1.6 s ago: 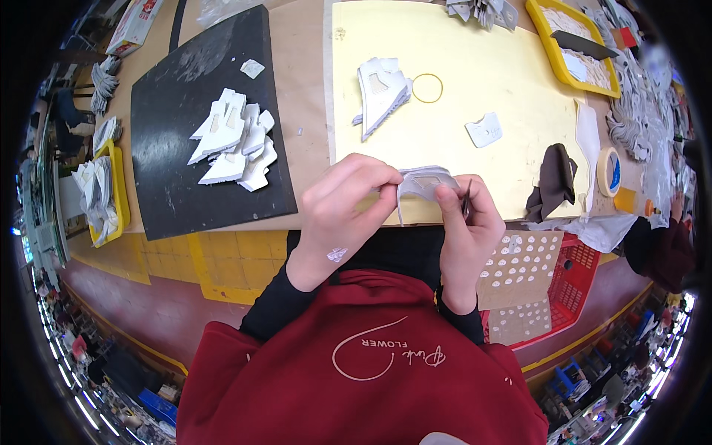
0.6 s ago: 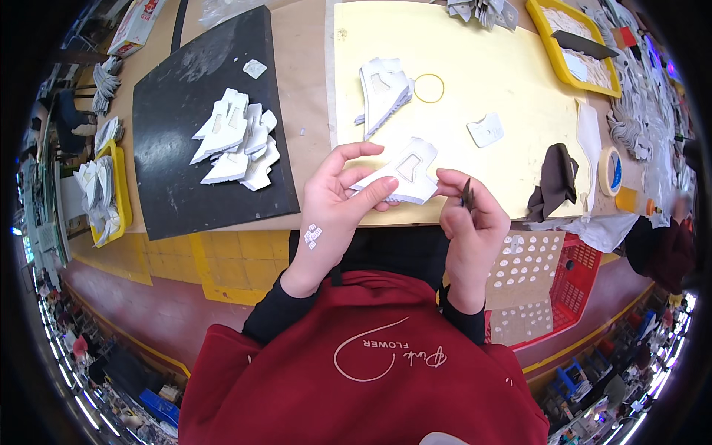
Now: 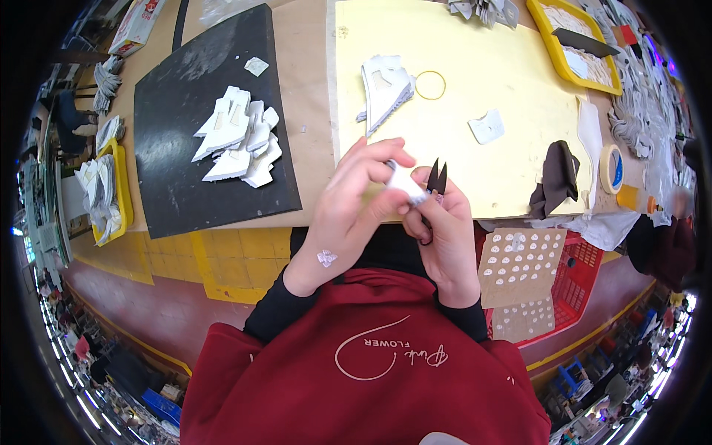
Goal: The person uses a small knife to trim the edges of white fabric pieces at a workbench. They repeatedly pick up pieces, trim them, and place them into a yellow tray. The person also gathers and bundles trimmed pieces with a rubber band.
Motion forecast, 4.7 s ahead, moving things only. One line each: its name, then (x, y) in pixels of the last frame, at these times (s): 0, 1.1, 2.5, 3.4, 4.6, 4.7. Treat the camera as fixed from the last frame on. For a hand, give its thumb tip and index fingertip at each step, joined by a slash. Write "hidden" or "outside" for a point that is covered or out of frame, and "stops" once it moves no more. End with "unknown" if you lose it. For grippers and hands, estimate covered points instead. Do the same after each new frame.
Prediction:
black thread snips: (436, 184) (410, 182) hidden (431, 224) (414, 207) (415, 205)
white fabric piece: (405, 184) (379, 187) (384, 143) hidden hidden hidden
left hand: (404, 195)/(392, 185) (384, 191)/(368, 190) (376, 163)/(366, 163) (322, 117)/(297, 86) (368, 165)/(354, 152) (368, 162)/(353, 150)
right hand: (413, 190)/(410, 181) (410, 203)/(400, 180) (410, 215)/(403, 191) (413, 236)/(406, 200) (398, 215)/(394, 181) (399, 213)/(395, 180)

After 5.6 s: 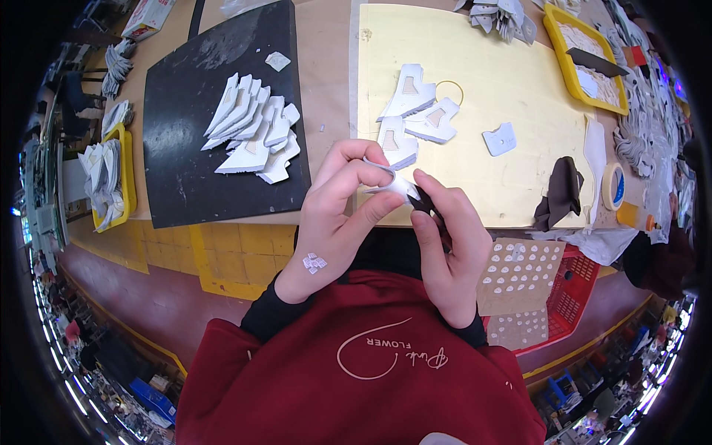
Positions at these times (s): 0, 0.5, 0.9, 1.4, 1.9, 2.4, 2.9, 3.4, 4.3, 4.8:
black thread snips: (427, 207) (426, 207) (427, 206) (426, 202) (445, 206) (461, 210) (428, 199) (422, 182) (435, 205) (433, 211)
white fabric piece: (393, 182) (393, 183) (394, 183) (395, 184) (402, 154) (251, 110) (252, 117) stops
white fabric piece: (396, 142) (396, 142) (396, 142) (396, 142) (396, 142) (396, 142) (401, 165) (403, 157) (425, 170) (428, 169)
right hand: (412, 213)/(416, 177) (414, 213)/(413, 185) (414, 213)/(412, 185) (421, 208)/(416, 181) (380, 250)/(363, 233) (447, 220)/(452, 183) (415, 200)/(415, 169) (411, 183)/(411, 157) (418, 207)/(423, 180) (417, 215)/(423, 189)

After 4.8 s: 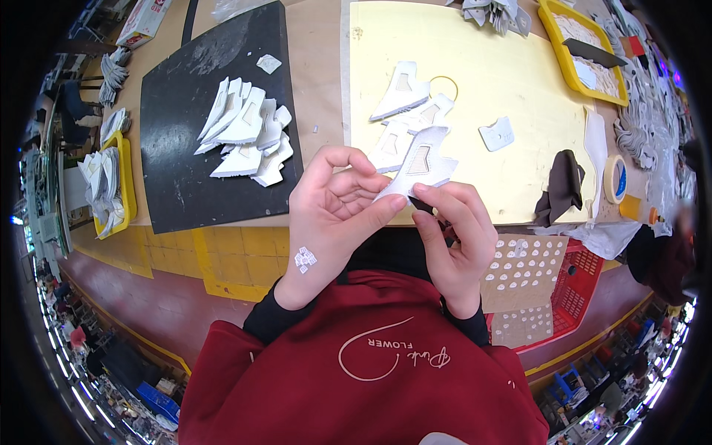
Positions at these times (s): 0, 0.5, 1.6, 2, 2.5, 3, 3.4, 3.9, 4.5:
black thread snips: (429, 209) (437, 202) (450, 230) (470, 208) (460, 203) (434, 211) (431, 213) (433, 210) (427, 198)
white fabric piece: (419, 167) (416, 164) (401, 186) (430, 199) (424, 206) (413, 211) (410, 212) stops
left hand: (395, 198)/(368, 167) (394, 198)/(364, 179) (385, 177)/(385, 161) (403, 206)/(412, 172) (403, 201)/(407, 186) (403, 203)/(402, 192) (398, 208)/(400, 194) (404, 205)/(402, 193) (396, 203)/(397, 189)
right hand: (413, 213)/(417, 187) (415, 210)/(411, 186) (414, 239)/(426, 180) (430, 215)/(442, 170) (444, 208)/(450, 167) (427, 217)/(426, 189) (426, 220)/(423, 192) (423, 216)/(424, 186) (422, 220)/(414, 195)

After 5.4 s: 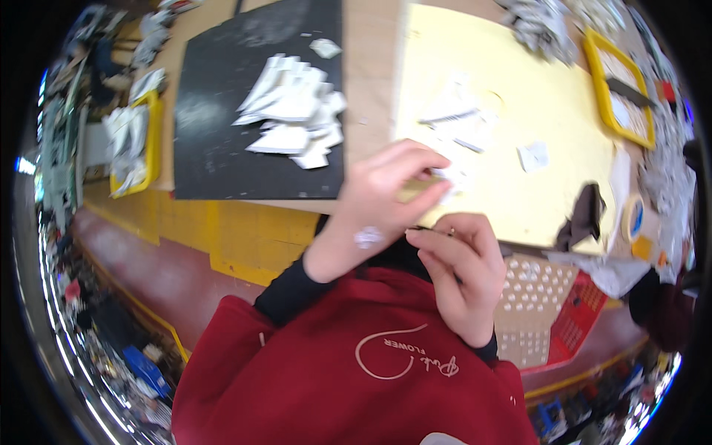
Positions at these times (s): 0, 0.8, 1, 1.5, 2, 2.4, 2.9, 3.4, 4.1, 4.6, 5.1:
black thread snips: (432, 233) (479, 243) (468, 231) (468, 222) (459, 220) (459, 220) (428, 233) (466, 241) (476, 219) (461, 208) (462, 219)
white fabric piece: (444, 184) (293, 97) (293, 97) (293, 97) (293, 97) (293, 97) (293, 97) hidden hidden hidden hidden
white fabric piece: hidden (432, 150) (429, 163) (431, 195) (423, 200) (425, 200) (438, 167) (270, 82) hidden hidden hidden
white fabric piece: (451, 102) (451, 102) (451, 102) (451, 102) (451, 102) (451, 102) (451, 102) (451, 102) (444, 162) (436, 195) (424, 191)
left hand: (440, 183)/(441, 162) (421, 174)/(410, 145) (412, 186)/(404, 169) (431, 208)/(416, 199) (426, 209)/(415, 204) (427, 209)/(416, 203) (423, 172)/(414, 168) (294, 94)/(271, 72) (423, 169)/(420, 157) (437, 202)/(427, 187) (429, 204)/(421, 189)
right hand: (424, 248)/(413, 227) (463, 249)/(473, 229) (452, 232)/(458, 196) (453, 225)/(462, 188) (447, 226)/(453, 191) (449, 222)/(444, 196) (415, 245)/(400, 215) (457, 250)/(453, 215) (457, 219)/(461, 182) (449, 221)/(448, 183) (447, 220)/(453, 185)

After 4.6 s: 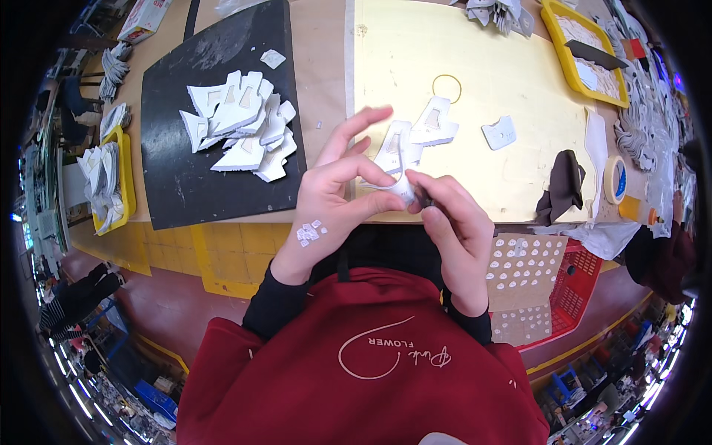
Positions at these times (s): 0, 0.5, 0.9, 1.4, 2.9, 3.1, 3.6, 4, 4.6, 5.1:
black thread snips: (425, 198) (427, 209) (417, 211) (432, 194) (415, 212) (415, 212) (428, 206) (430, 204) (433, 201) (436, 199)
white fabric piece: (396, 189) (382, 187) (377, 190) (409, 160) hidden hidden hidden hidden hidden hidden
white fabric piece: (397, 148) (397, 148) (397, 148) (397, 148) (399, 177) (402, 177) (397, 177) (373, 164) (349, 144) (427, 167)
left hand: (400, 195)/(387, 182) (392, 199)/(380, 186) (394, 204)/(384, 189) (389, 179)/(375, 170) (389, 185)/(374, 186) (377, 180)/(375, 188) (384, 177)/(388, 188) (346, 167)/(376, 155) (327, 137)/(359, 126) (413, 169)/(425, 172)
right hand: (415, 213)/(408, 175) (413, 213)/(411, 176) (409, 218)/(401, 188) (428, 206)/(415, 183) (417, 224)/(400, 183) (415, 225)/(403, 184) (415, 212)/(419, 174) (413, 211)/(415, 175) (407, 202)/(409, 166) (431, 208)/(429, 179)

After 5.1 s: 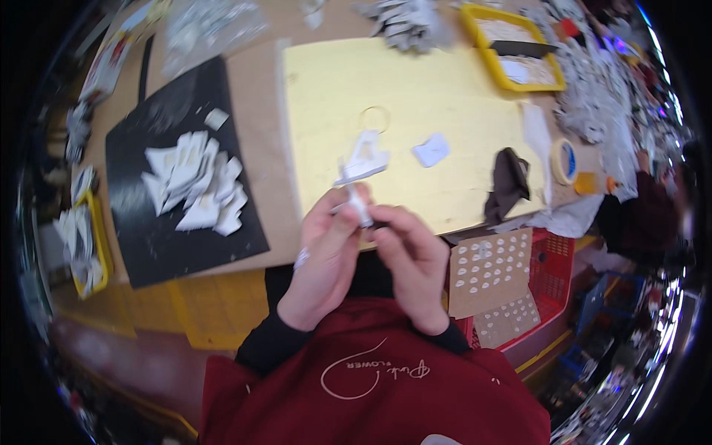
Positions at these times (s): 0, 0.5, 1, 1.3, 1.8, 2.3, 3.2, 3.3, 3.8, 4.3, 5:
black thread snips: (376, 226) (376, 224) (380, 224) (379, 257) (378, 312) (423, 249) (399, 199) (394, 194) (387, 186) (351, 187) (352, 189)
white fabric piece: (356, 202) (347, 200) (354, 194) (358, 186) (264, 292) (160, 192) (177, 159) stops
white fabric piece: (364, 158) (364, 158) (364, 158) (364, 158) (364, 158) (364, 158) (368, 179) (368, 182) (348, 184) (348, 194) (354, 195)
left hand: (346, 205)/(361, 204) (337, 210)/(360, 205) (336, 198)/(349, 207) (356, 199)/(346, 197) (262, 300)/(243, 291) (148, 219)/(152, 217) (356, 197)/(349, 188) (359, 207)/(355, 198) (329, 192)/(325, 181) (329, 190)/(330, 179) (333, 191)/(336, 181)
right hand: (374, 235)/(366, 210) (374, 238)/(366, 208) (394, 220)/(370, 200) (352, 276)/(340, 262) (378, 320)/(347, 289) (375, 265)/(399, 260) (384, 202)/(381, 171) (379, 201)/(375, 169) (374, 194)/(371, 164) (360, 196)/(356, 181) (361, 197)/(358, 185)

